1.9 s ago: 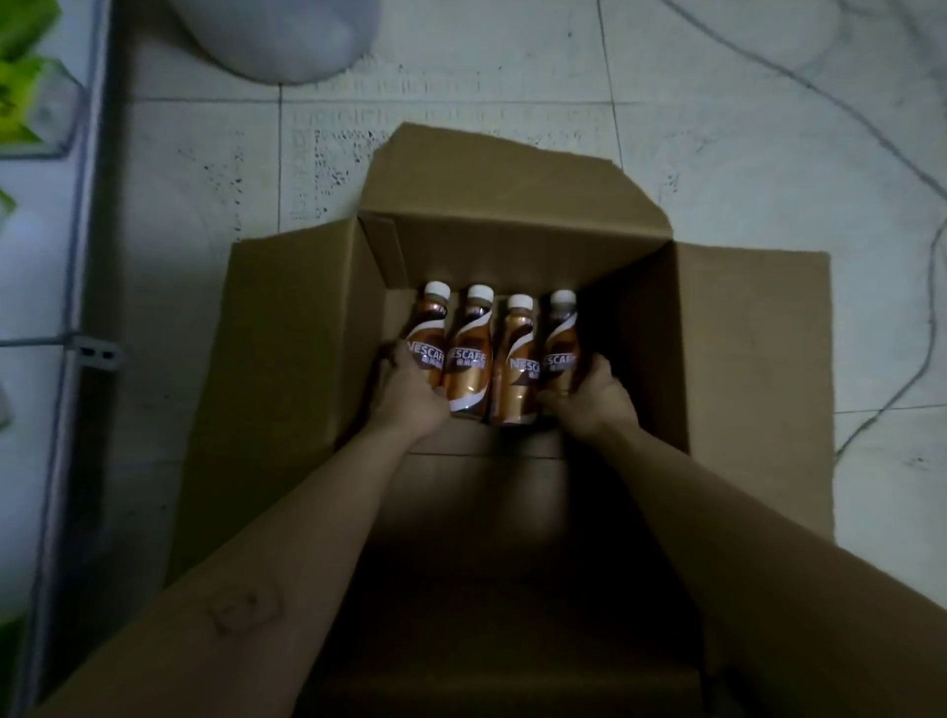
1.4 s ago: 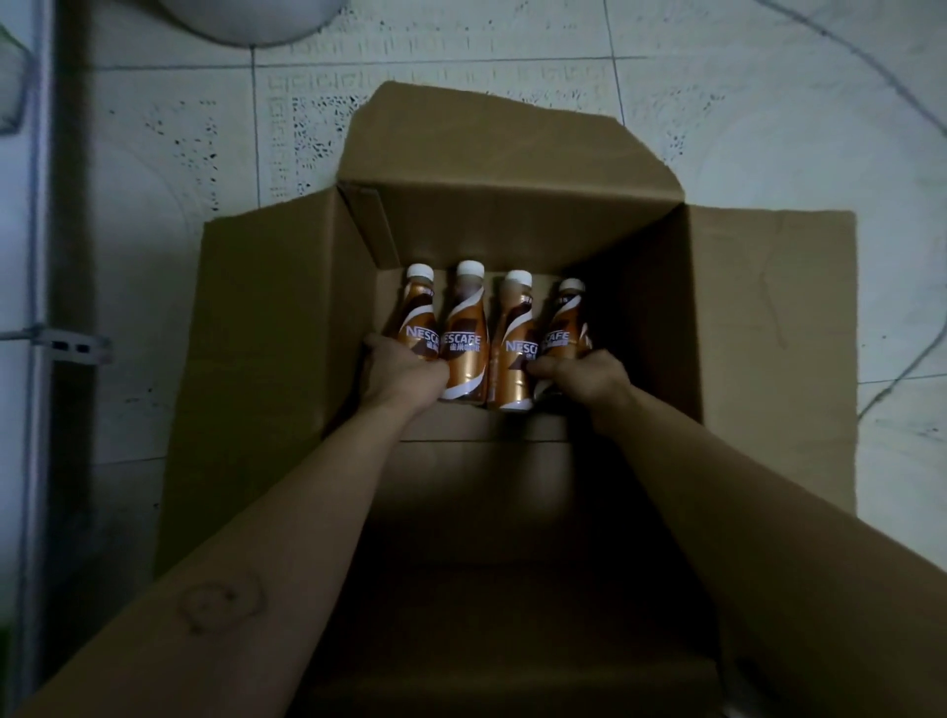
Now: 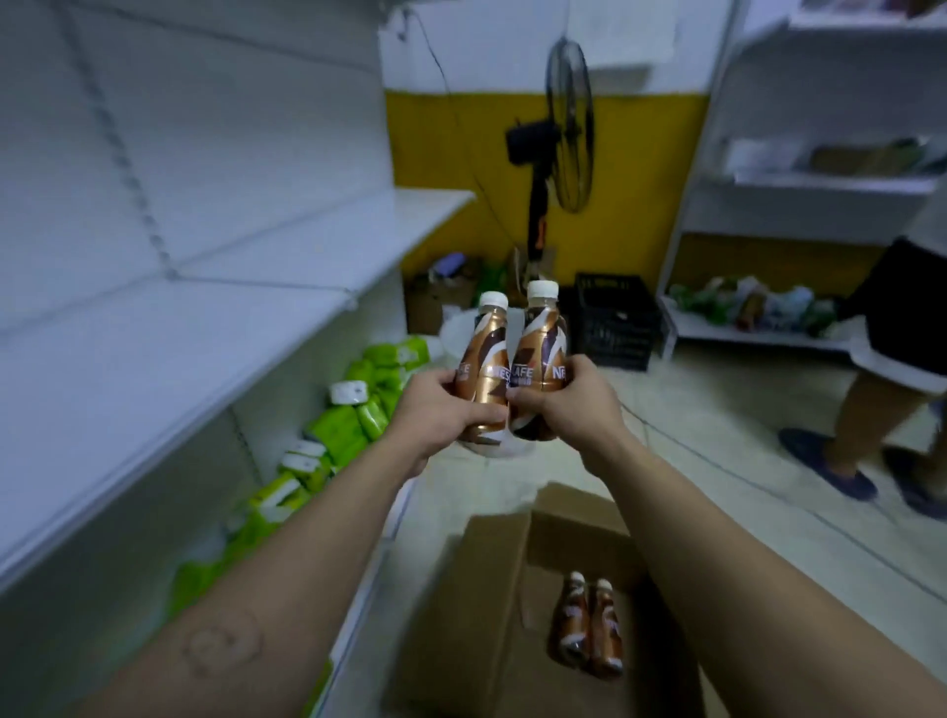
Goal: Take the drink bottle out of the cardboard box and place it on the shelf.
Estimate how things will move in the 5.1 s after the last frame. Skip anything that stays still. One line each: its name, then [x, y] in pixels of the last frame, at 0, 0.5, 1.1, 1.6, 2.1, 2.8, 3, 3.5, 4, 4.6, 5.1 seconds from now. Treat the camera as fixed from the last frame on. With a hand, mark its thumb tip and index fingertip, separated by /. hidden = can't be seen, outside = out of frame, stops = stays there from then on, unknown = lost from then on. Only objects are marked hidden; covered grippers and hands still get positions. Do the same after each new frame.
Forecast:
brown Nescafe coffee bottle: [482, 370] outside outside outside outside hidden hidden hidden hidden hidden hidden
brown Nescafe coffee bottle: [539, 360] outside outside outside outside outside stops
left hand: [508, 424]/[485, 391] [43, 357]/outside outside outside outside outside outside [506, 452]/[473, 401] [605, 543]/[585, 507] [580, 590]/[561, 579] [578, 620]/[563, 615]
right hand: [506, 392]/[541, 368] [9, 337]/[108, 283] outside outside outside outside [30, 389]/[110, 250] [545, 433]/[599, 338] [628, 562]/[655, 513] [598, 632]/[615, 615] [587, 629]/[616, 631]

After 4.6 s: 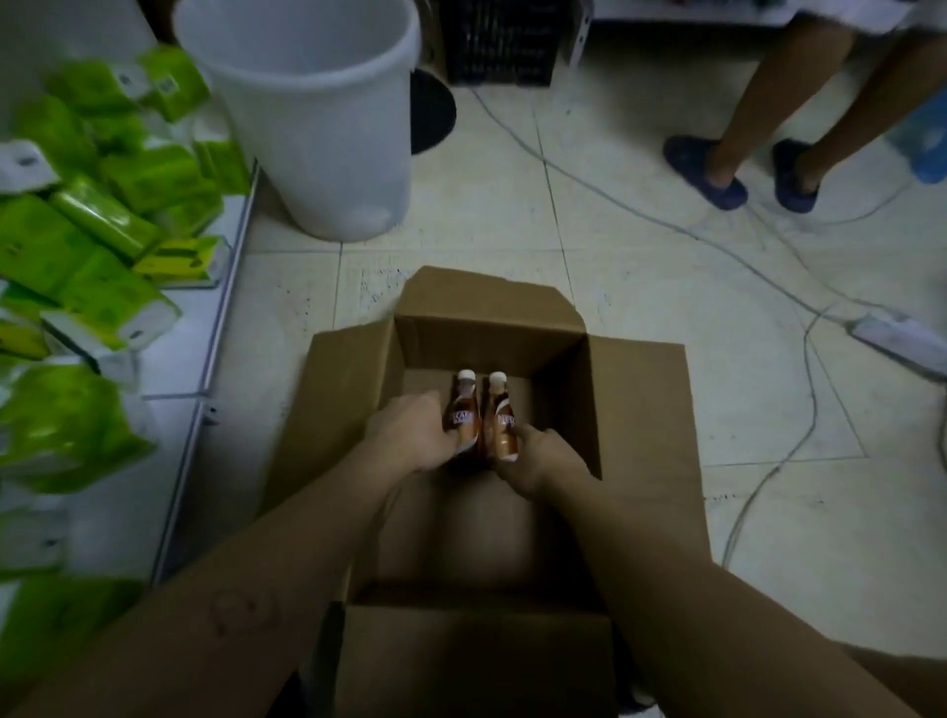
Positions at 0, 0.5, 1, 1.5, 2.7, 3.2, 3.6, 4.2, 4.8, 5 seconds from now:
brown Nescafe coffee bottle: [463, 413] [463, 414] [460, 438] [459, 454] [468, 397] [182, 131] hidden hidden hidden hidden
brown Nescafe coffee bottle: [500, 417] [499, 415] [497, 434] [494, 451] [506, 406] [306, 153] hidden hidden hidden hidden
left hand: [463, 425]/[439, 411] [471, 432]/[455, 426] [467, 464]/[449, 447] [472, 461]/[452, 458] [482, 424]/[460, 399] [212, 258]/[53, 116] unknown
right hand: [491, 462]/[512, 429] [482, 439]/[515, 428] [484, 451]/[519, 441] [489, 455]/[491, 456] [480, 434]/[501, 421] [225, 300]/[326, 159] unknown

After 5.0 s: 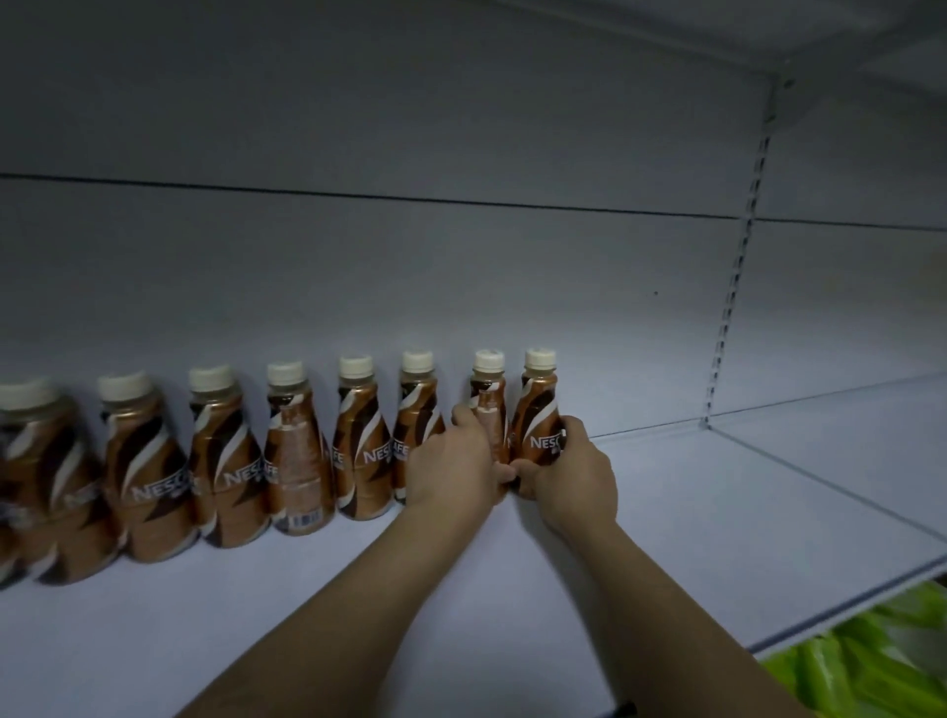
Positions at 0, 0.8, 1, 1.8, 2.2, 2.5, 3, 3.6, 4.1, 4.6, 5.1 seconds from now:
brown Nescafe coffee bottle: [536, 419] [457, 427] stops
brown Nescafe coffee bottle: [56, 486] [56, 486] [56, 486] [56, 486] [56, 486] [55, 475] [52, 480] [36, 478] [8, 481] [5, 481] outside
left hand: [513, 458]/[465, 419] [492, 451]/[468, 403] [468, 467]/[451, 438] outside outside outside outside outside outside outside outside
right hand: [510, 463]/[543, 430] [519, 440]/[547, 410] [470, 465]/[496, 427] outside [17, 496]/[69, 404] outside/[63, 385] [19, 501]/[59, 398] outside/[60, 434] outside/[44, 435] outside/[50, 484] outside/[47, 482]

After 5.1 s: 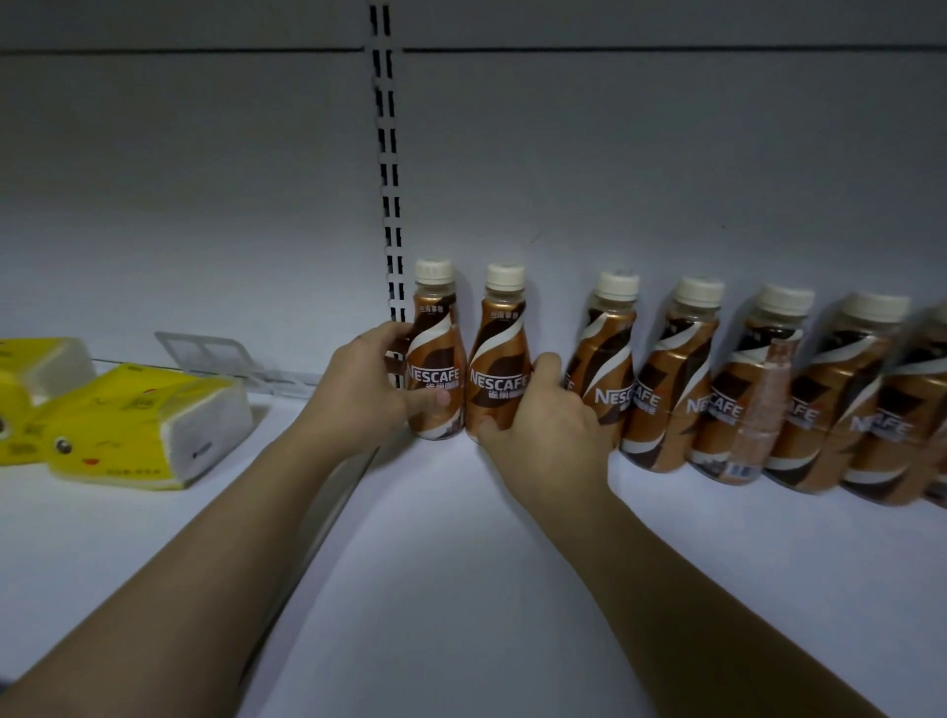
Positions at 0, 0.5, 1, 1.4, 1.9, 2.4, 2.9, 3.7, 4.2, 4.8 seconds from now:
brown Nescafe coffee bottle: [602, 361] [602, 361] [609, 370] [609, 371] [583, 367] [579, 366] [579, 368] [574, 368] [587, 369] [587, 369]
brown Nescafe coffee bottle: [673, 379] [673, 379] [673, 379] [676, 377] [667, 369] [653, 375] [642, 376] [643, 377] [661, 375] [661, 375]
left hand: [450, 391]/[426, 326] [448, 338]/[398, 277] [629, 388]/[585, 320] [631, 390]/[609, 336] [593, 385]/[583, 294] [599, 382]/[583, 287] [584, 398]/[579, 271] [569, 391]/[569, 272] [672, 394]/[660, 329] [802, 456]/[734, 363]
right hand: [478, 398]/[524, 367] [603, 313]/[627, 299] [689, 384]/[714, 347] [641, 398]/[691, 346] [625, 381]/[698, 336] [650, 394]/[680, 349] [611, 405]/[659, 373] [631, 422]/[651, 359] [761, 334]/[773, 291] [831, 423]/[888, 366]

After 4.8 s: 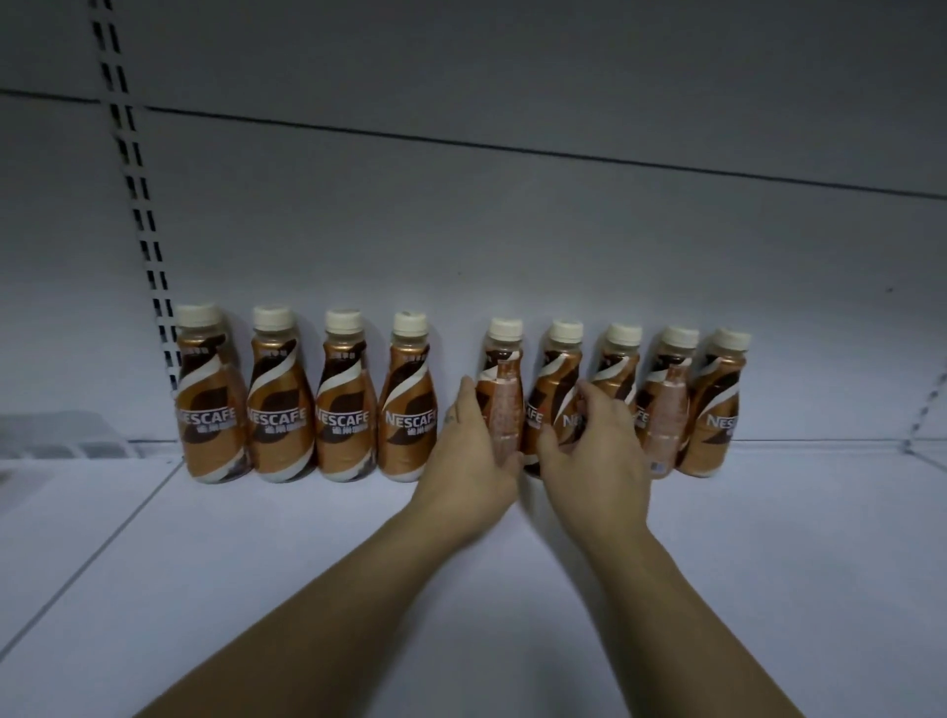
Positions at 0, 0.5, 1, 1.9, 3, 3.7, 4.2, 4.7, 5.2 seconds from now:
brown Nescafe coffee bottle: [553, 397] [556, 396] [550, 392] [534, 405] stops
brown Nescafe coffee bottle: [664, 404] [664, 404] [664, 404] [664, 404] [664, 404] [662, 401] [662, 401] [661, 398] [641, 398]
brown Nescafe coffee bottle: [616, 385] [616, 385] [616, 385] [616, 385] [616, 385] [610, 399] [617, 406] [614, 400] [600, 394]
brown Nescafe coffee bottle: [500, 395] [506, 407] [496, 407] [472, 397] stops
left hand: [531, 449]/[486, 380] [524, 448]/[489, 366] [515, 427]/[486, 332] [488, 409]/[458, 329] [495, 422]/[475, 350] [615, 466]/[583, 382] [621, 465]/[592, 398] [625, 443]/[576, 357] [609, 441]/[576, 341]
right hand: [545, 421]/[579, 374] [535, 424]/[579, 367] [521, 417]/[575, 375] [505, 446]/[560, 422] [539, 432]/[579, 386] [645, 444]/[676, 405] [633, 459]/[676, 415] [626, 445]/[679, 416] [612, 452]/[652, 439]

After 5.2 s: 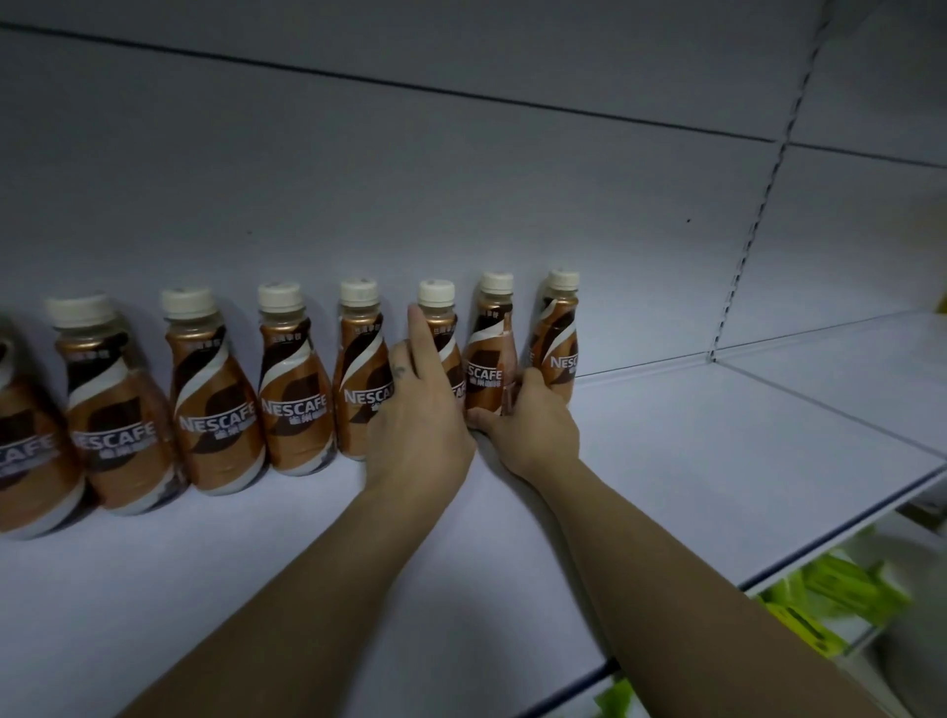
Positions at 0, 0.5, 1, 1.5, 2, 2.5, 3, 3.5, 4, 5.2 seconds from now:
brown Nescafe coffee bottle: [555, 339] [555, 339] [555, 339] [555, 339] [555, 339] [555, 339] [555, 339] [553, 342] [529, 348] [531, 350]
left hand: [459, 400]/[406, 300] [447, 402]/[414, 310] [457, 419]/[458, 335] [467, 420]/[453, 332] [467, 448]/[466, 404] [457, 441]/[461, 402] [477, 434]/[469, 423] [473, 423]/[480, 367] [477, 404]/[463, 323] [477, 401]/[433, 313]
right hand: [468, 410]/[505, 390] [485, 409]/[508, 382] [469, 405]/[510, 363] [462, 414]/[480, 364] [470, 409]/[489, 367] [487, 404]/[496, 368] [483, 392]/[511, 351] [512, 383]/[574, 352] [522, 397]/[529, 361] [482, 415]/[533, 352]

